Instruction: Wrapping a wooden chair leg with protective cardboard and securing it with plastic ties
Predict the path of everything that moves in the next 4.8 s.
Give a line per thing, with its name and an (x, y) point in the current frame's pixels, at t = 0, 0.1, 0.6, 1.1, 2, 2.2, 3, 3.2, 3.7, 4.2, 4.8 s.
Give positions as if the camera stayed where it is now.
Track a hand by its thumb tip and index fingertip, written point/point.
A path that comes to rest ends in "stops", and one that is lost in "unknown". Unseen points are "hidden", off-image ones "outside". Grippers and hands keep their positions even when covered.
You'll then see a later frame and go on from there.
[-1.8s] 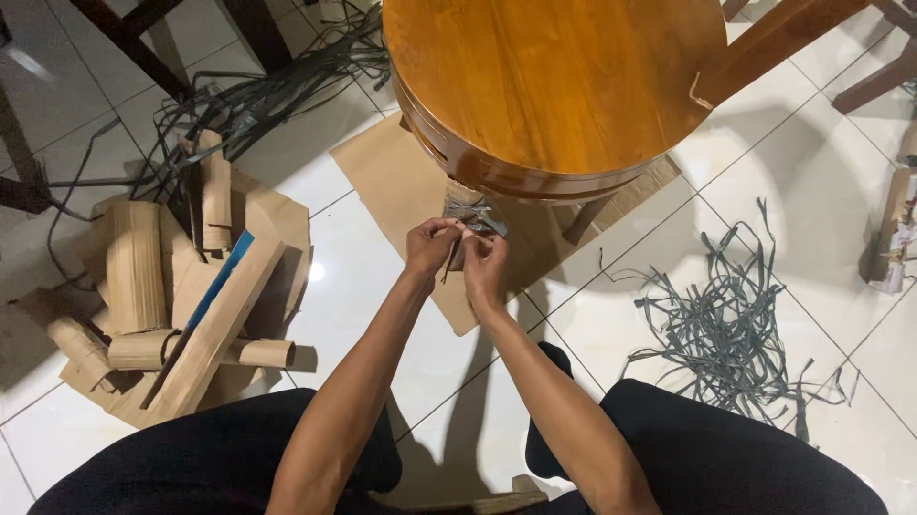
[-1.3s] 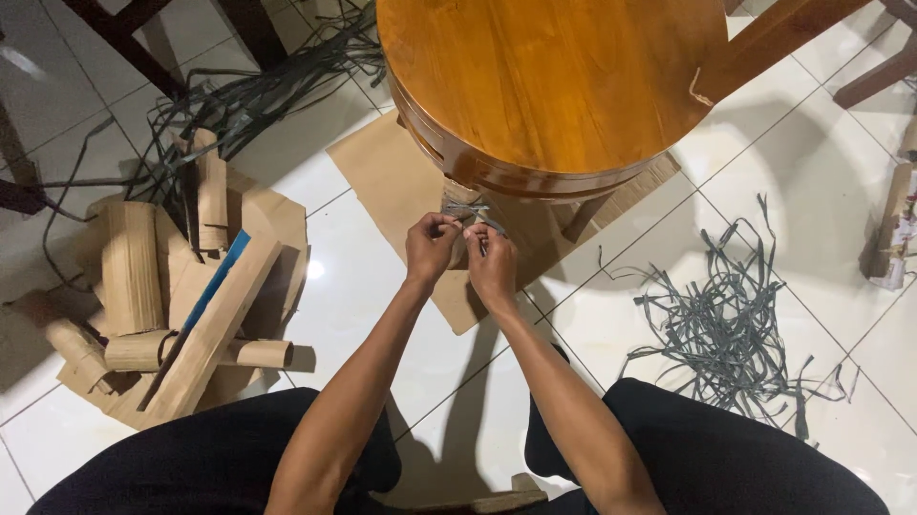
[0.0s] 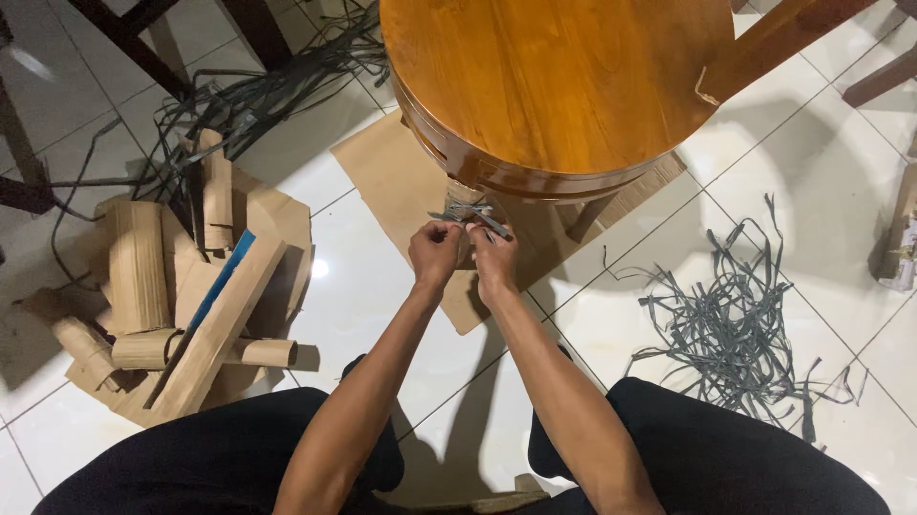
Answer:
dark grey plastic tie: hidden hidden hidden hidden hidden hidden (656, 286) (632, 292) (574, 278) (481, 280) (449, 231)
left hand: (460, 230)/(457, 231) (458, 230)/(455, 229) (455, 228)/(459, 223) (445, 221)/(443, 216) (456, 260)/(448, 252) (456, 281)/(450, 275) (500, 283)/(498, 278) (492, 280)/(492, 274) (483, 286)/(484, 280) (427, 249)/(433, 253) (445, 229)/(447, 227)
right hand: (470, 229)/(478, 231) (468, 228)/(473, 234) (468, 228)/(479, 232) (484, 229)/(486, 237) (559, 273)/(568, 275) (615, 292)/(634, 281) (637, 275)/(636, 278) (602, 300)/(613, 292) (573, 288)/(570, 277) (494, 281)/(489, 282) (489, 260)/(490, 243)

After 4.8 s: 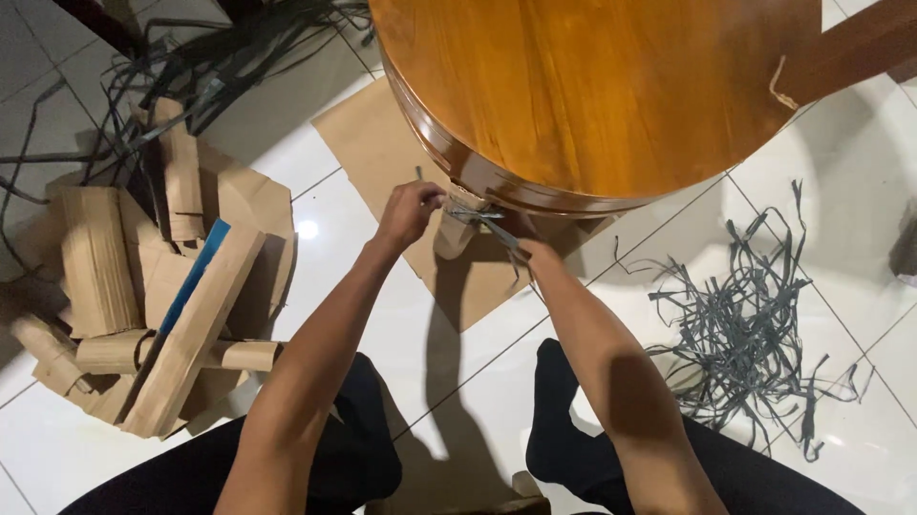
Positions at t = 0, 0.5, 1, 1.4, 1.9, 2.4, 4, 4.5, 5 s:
dark grey plastic tie: (447, 203) (447, 237) (440, 229) (450, 229) (458, 226) (458, 230) (436, 228) (460, 217) (434, 188)
left hand: (443, 203)/(446, 202) (426, 225)/(429, 232) (450, 259)/(448, 263) (442, 236)/(444, 228) (449, 230)/(449, 226) (450, 238)/(450, 229) (435, 225)/(438, 223) (469, 229)/(449, 185) (473, 225)/(430, 180)
right hand: (491, 234)/(493, 214) (479, 249)/(464, 232) (457, 237)/(445, 226) (459, 232)/(449, 231) (471, 233)/(460, 229) (472, 224)/(467, 227) (445, 245)/(442, 239) (494, 215)/(500, 203) (496, 219)/(498, 208)

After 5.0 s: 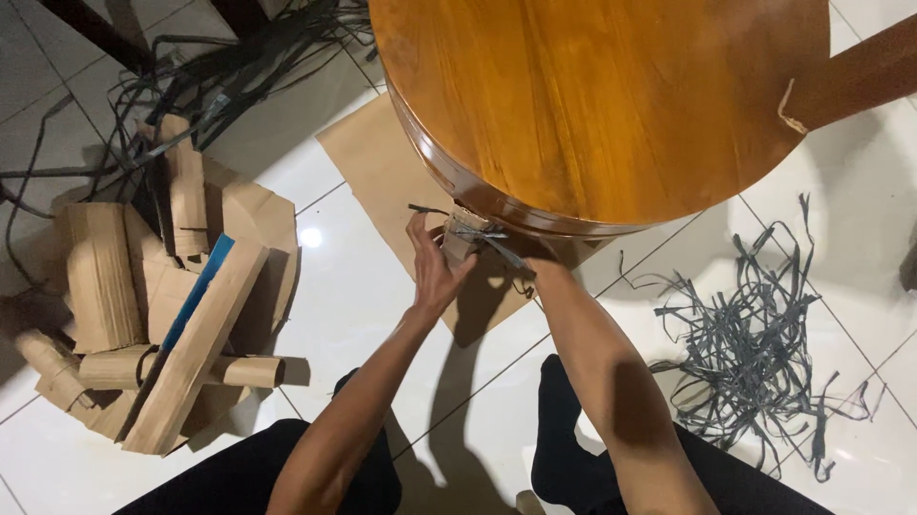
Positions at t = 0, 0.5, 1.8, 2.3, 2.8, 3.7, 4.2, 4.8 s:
dark grey plastic tie: (437, 215) (445, 226) (447, 286) (446, 275) (447, 276) (452, 272) (453, 280) (465, 290)
left hand: (477, 255)/(433, 209) (436, 225)/(450, 211) (443, 311)/(451, 308) (448, 312)/(451, 313) (438, 276)/(443, 271) (447, 275)/(437, 275) (437, 285)/(437, 280) (467, 299)/(460, 307)
right hand: (500, 245)/(502, 233) (504, 258)/(503, 248) (462, 278)/(450, 268) (459, 277)/(449, 269) (456, 281)/(446, 279) (463, 279)/(449, 272) (474, 269)/(466, 265) (459, 267)/(452, 262)

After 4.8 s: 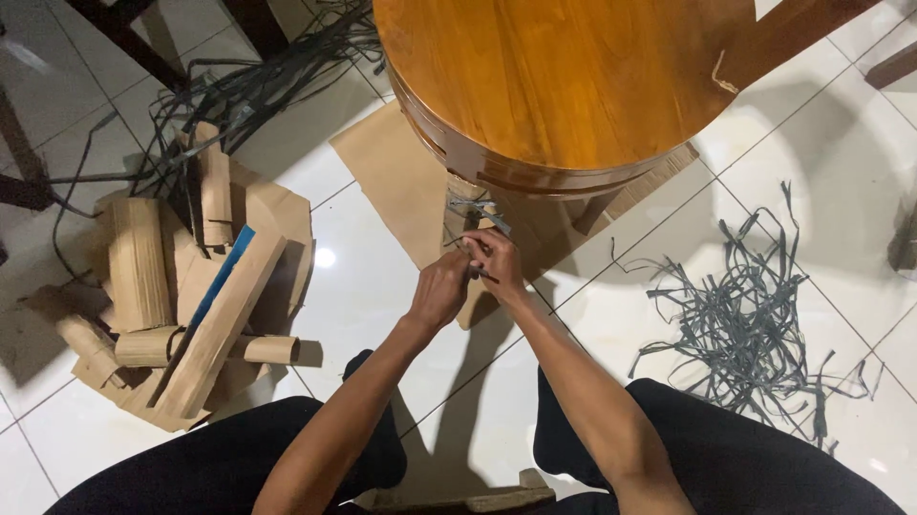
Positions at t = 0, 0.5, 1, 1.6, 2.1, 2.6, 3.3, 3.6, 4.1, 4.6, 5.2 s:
dark grey plastic tie: (471, 259) (477, 240) (463, 235) (462, 241) (462, 241) (472, 239) (469, 240) (463, 245) (461, 248) (466, 237) (465, 238)
left hand: (473, 265)/(467, 275) (471, 238)/(469, 245) (450, 236)/(447, 248) (435, 233)/(439, 230) (420, 233)/(423, 233) (451, 236)/(448, 238) (459, 240)/(448, 246) (458, 242)/(459, 242) stops
right hand: (465, 239)/(459, 235) (466, 241)/(468, 261) (471, 247)/(461, 237) (491, 227)/(475, 230) (495, 227)/(490, 230) (494, 250)/(518, 237) (483, 239)/(478, 241) (469, 247)/(462, 247) (463, 250)/(461, 257) (470, 239)/(466, 241) (469, 233)/(470, 240)

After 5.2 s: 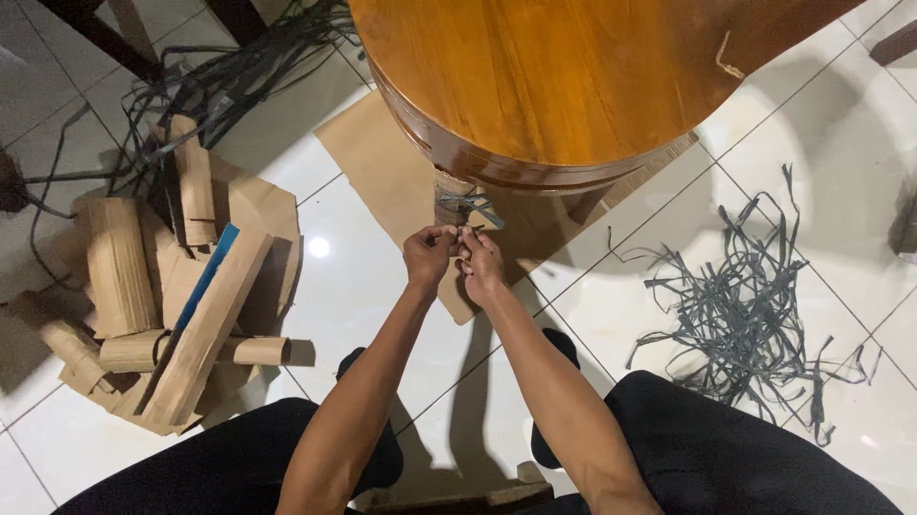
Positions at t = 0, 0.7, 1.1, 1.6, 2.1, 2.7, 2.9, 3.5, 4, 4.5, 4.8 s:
dark grey plastic tie: hidden hidden hidden hidden (643, 296) (613, 274) (564, 270) (473, 275) (490, 298) (468, 264) (461, 260)
left hand: (455, 231)/(452, 230) (444, 233)/(440, 228) (433, 238)/(426, 231) (436, 297)/(428, 287) (445, 296)/(438, 286) (448, 299)/(442, 288) (460, 286)/(457, 282) (450, 291)/(449, 290) (463, 320)/(465, 317) (461, 267)/(449, 230) (465, 261)/(455, 237)
right hand: (465, 228)/(466, 234) (480, 228)/(473, 236) (520, 250)/(516, 250) (613, 277)/(622, 272) (608, 284)/(616, 281) (602, 275)/(622, 270) (530, 274)/(561, 269) (442, 329)/(448, 306) (515, 258)/(502, 250) (481, 256)/(505, 257) (473, 266)/(483, 266)

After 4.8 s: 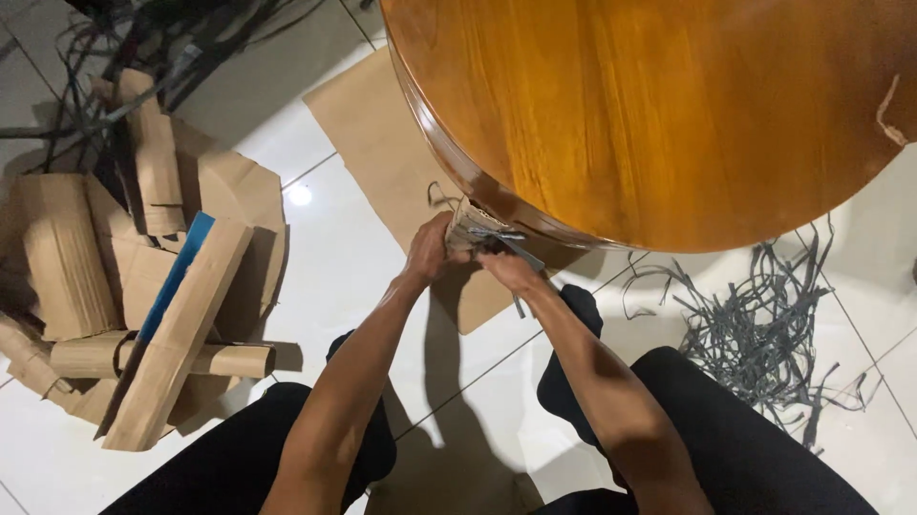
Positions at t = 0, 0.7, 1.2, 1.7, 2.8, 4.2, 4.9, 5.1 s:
dark grey plastic tie: (466, 250) (462, 243) (442, 229) (430, 246) (442, 260) (443, 246) stops
left hand: (473, 256)/(462, 226) (446, 217)/(456, 209) (420, 205)/(429, 204) (416, 256)/(417, 246) (436, 256)/(439, 244) (442, 252)/(433, 248) (449, 242)/(439, 234) (449, 239)/(439, 228)
right hand: (478, 256)/(487, 252) (455, 248)/(471, 251) (475, 252)/(475, 268) (464, 282)/(451, 267) (454, 272)/(443, 269) (462, 274)/(448, 251) (461, 265)/(449, 256) (460, 261)/(448, 251)

